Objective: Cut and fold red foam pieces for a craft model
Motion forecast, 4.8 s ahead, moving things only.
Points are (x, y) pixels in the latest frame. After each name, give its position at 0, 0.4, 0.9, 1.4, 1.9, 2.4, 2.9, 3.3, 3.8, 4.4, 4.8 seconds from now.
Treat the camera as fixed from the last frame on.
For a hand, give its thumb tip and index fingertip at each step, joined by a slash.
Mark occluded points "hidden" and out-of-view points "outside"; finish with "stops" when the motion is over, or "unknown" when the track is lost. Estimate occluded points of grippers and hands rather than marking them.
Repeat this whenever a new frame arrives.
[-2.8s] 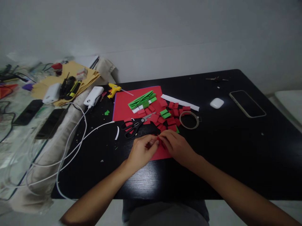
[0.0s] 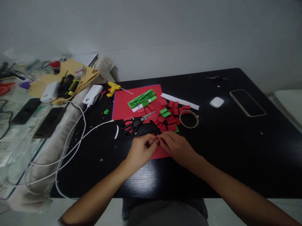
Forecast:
roll of double-sided tape: (189, 119) (189, 119) (189, 119) (189, 119) (189, 119) (189, 119) (189, 119) (189, 119) (189, 119) (188, 114) (182, 118)
white tape backing scrap: hidden hidden hidden hidden hidden (158, 134) (160, 135) (162, 133) (165, 125) hidden hidden
left hand: (157, 141)/(159, 143) (158, 140)/(160, 143) (158, 141)/(158, 144) (158, 142)/(158, 147) (158, 141)/(159, 145) (154, 138)/(155, 141) (155, 139)/(157, 141) (153, 138)/(154, 142) (150, 134)/(150, 134) (133, 127)/(131, 122) (130, 125)/(128, 122)
right hand: (160, 140)/(158, 140) (162, 138)/(159, 139) (161, 140)/(157, 141) (160, 140)/(159, 141) (162, 139)/(160, 141) (170, 129)/(168, 131) (161, 138)/(161, 136) (166, 133)/(165, 135) (173, 124)/(169, 124) (182, 117)/(185, 103) (181, 115)/(180, 105)

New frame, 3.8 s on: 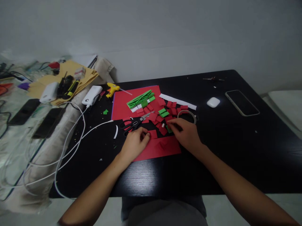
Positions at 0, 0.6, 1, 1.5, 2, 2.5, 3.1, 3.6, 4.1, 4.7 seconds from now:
black-handled scissors: (137, 122) (137, 122) (134, 119) (139, 117) (146, 125) (144, 127) (143, 128) (142, 128) (143, 129) (142, 127)
roll of double-sided tape: (186, 117) (185, 114) (180, 117) (164, 125) (170, 136) (164, 138) (162, 137) (156, 137) stops
left hand: (149, 134)/(149, 134) (132, 127)/(130, 122) (129, 125)/(127, 122) (139, 125)/(135, 121) (153, 134)/(147, 135) (161, 144)/(152, 139) (158, 140)/(150, 135) (159, 143)/(150, 137) (159, 143)/(151, 138) (157, 141)/(150, 137)
right hand: (171, 123)/(167, 123) (180, 117)/(183, 103) (179, 114)/(178, 105) (169, 124)/(171, 117) (169, 124)/(169, 123) (164, 128)/(165, 127) (163, 128)/(164, 126) (154, 153)/(153, 126) (156, 148)/(153, 134) (155, 154)/(155, 130)

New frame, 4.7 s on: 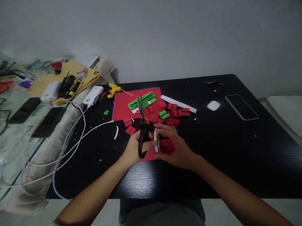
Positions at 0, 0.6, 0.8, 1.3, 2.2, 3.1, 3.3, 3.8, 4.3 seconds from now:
black-handled scissors: (143, 129) (143, 125) (143, 128) (148, 132) (145, 132) (136, 122) stops
roll of double-sided tape: (157, 141) (172, 125) (173, 126) (173, 128) (173, 131) (183, 125) stops
short white tape strip: hidden hidden hidden (170, 121) (168, 120) (168, 118) (158, 124) (154, 128) (152, 129)
left hand: (158, 143)/(150, 138) (146, 134)/(136, 132) (144, 138)/(135, 136) (142, 139)/(138, 139) (143, 137)/(136, 140) (131, 128)/(131, 123) (140, 125)/(141, 126) (153, 132)/(153, 134) (153, 133)/(153, 135)
right hand: (155, 156)/(156, 131) (169, 134)/(172, 114) (171, 135)/(171, 115) (171, 138)/(167, 119) (172, 141)/(167, 122) (173, 134)/(167, 117) (165, 147)/(157, 122) (161, 153)/(153, 127) (159, 154)/(153, 127)

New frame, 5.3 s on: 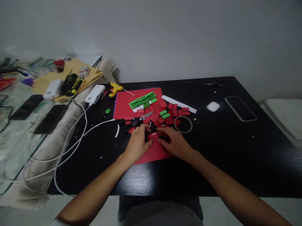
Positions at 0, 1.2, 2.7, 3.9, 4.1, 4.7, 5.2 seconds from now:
short white tape strip: (150, 125) (152, 123) (154, 127) (157, 137) stops
left hand: (152, 139)/(151, 129) (156, 137)/(152, 127) (157, 137)/(152, 130) (154, 138)/(154, 140) stops
right hand: (160, 139)/(155, 130) (157, 139)/(157, 135) (157, 139)/(157, 139) stops

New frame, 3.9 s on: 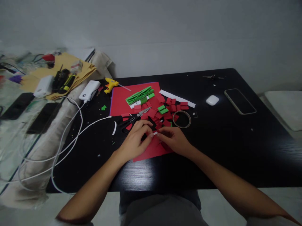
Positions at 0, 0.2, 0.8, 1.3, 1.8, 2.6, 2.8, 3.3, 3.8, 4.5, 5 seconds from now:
right hand: (157, 134)/(155, 137) (157, 135)/(156, 138) (156, 135)/(154, 137) (156, 135)/(154, 137) (156, 133)/(154, 136) (158, 131)/(156, 133) (158, 132)/(156, 133) (159, 134)/(156, 132) (156, 133)/(156, 131) (158, 131)/(159, 131) (159, 132)/(155, 132)

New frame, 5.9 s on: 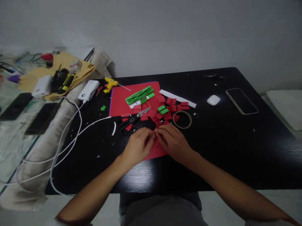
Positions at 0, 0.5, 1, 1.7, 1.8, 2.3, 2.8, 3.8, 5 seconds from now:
short white tape strip: (156, 131) (164, 127) (172, 124) (163, 140) stops
left hand: (153, 136)/(154, 139) (153, 136)/(154, 139) (148, 132)/(148, 134) (153, 134)/(152, 133) (153, 134)/(153, 132) (155, 135)/(155, 131) (154, 134)/(155, 130) (156, 134)/(154, 129) (154, 131)/(152, 133)
right hand: (158, 135)/(153, 134) (159, 133)/(156, 135) (171, 122)/(169, 123) (159, 133)/(157, 130) (158, 134)/(157, 130) (159, 133)/(158, 129) (161, 132)/(158, 129) (158, 132)/(158, 128) (158, 136)/(160, 128)

